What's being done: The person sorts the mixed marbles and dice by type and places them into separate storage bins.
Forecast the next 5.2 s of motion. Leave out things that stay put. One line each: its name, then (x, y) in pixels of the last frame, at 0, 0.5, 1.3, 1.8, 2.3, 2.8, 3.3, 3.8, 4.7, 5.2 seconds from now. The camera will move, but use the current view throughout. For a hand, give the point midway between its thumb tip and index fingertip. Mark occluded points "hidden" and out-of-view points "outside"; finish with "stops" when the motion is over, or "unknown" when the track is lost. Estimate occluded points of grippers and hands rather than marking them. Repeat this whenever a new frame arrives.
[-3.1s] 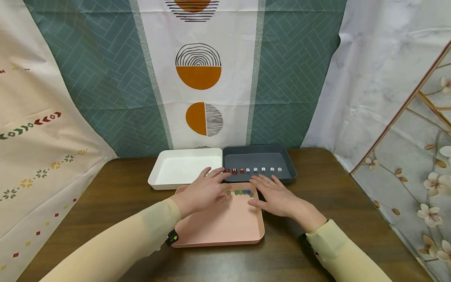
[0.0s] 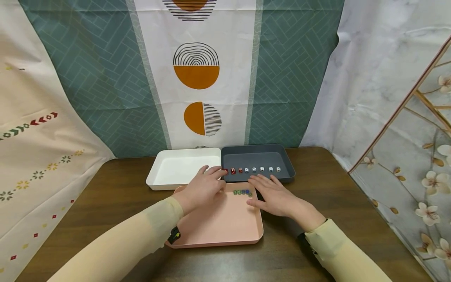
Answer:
left hand: (219, 193) (214, 190) (202, 179) (196, 173) (195, 170) (197, 169) stops

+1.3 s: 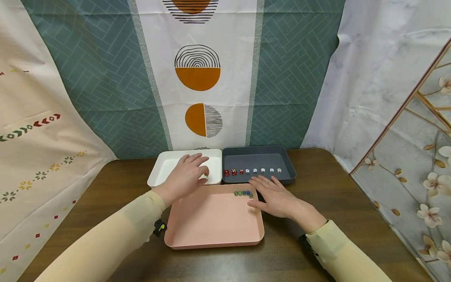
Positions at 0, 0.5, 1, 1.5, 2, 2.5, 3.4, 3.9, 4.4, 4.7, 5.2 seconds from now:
yellow-green glass marble: hidden (201, 171) (200, 169) (201, 168) (202, 170) (202, 171) (203, 172) (203, 171) (206, 172) (218, 176) (218, 176)
left hand: (203, 180) (197, 174) stops

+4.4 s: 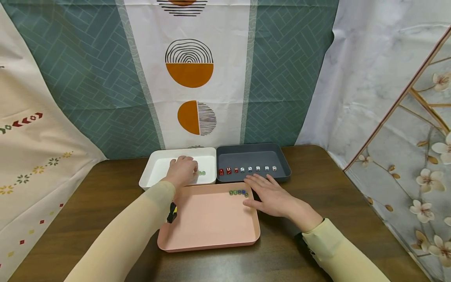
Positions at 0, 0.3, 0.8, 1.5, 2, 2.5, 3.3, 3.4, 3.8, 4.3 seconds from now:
yellow-green glass marble: (199, 173) (212, 178) (212, 178) (212, 178) (212, 178) hidden hidden hidden hidden hidden
left hand: (193, 173) (192, 173) (191, 171) (197, 173) (203, 179) (216, 188) (227, 194) stops

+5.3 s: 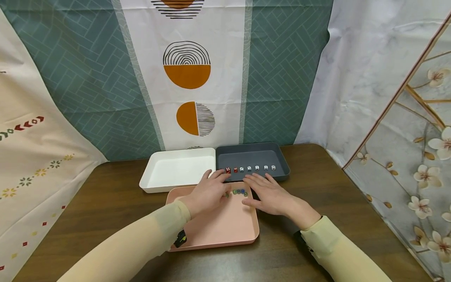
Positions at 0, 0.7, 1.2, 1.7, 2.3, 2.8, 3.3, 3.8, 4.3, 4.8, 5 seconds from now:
green glass marble: (228, 193) (227, 190) (218, 182) (208, 174) (198, 171) (196, 170) (198, 172) (200, 173) stops
left hand: (225, 196) (221, 193) (215, 187) (204, 178) (195, 175) (193, 174) (195, 175) stops

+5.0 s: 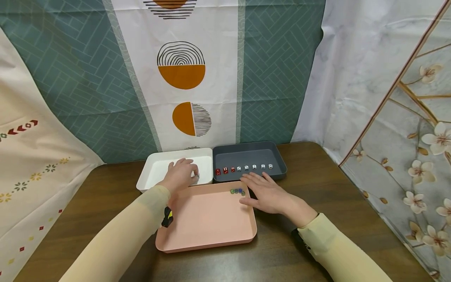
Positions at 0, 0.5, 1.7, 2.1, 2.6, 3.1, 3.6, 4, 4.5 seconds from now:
left hand: (194, 178) (194, 178) (194, 174) (197, 174) (205, 178) (218, 187) (227, 192) (229, 193) (229, 195)

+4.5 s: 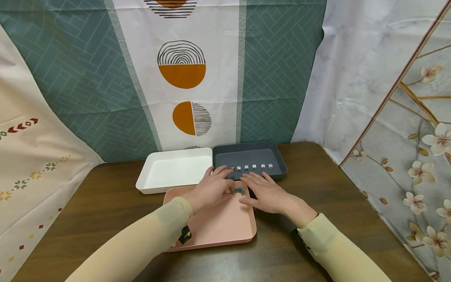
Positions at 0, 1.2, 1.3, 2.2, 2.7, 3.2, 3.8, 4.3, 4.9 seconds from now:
green glass marble: (232, 191) (227, 187) (222, 184) (191, 169) (178, 167) (173, 169) (173, 170) (177, 167) (188, 164)
left hand: (229, 195) (223, 190) (219, 188) (187, 171) (175, 169) (170, 171) (169, 171) (170, 169) (173, 166)

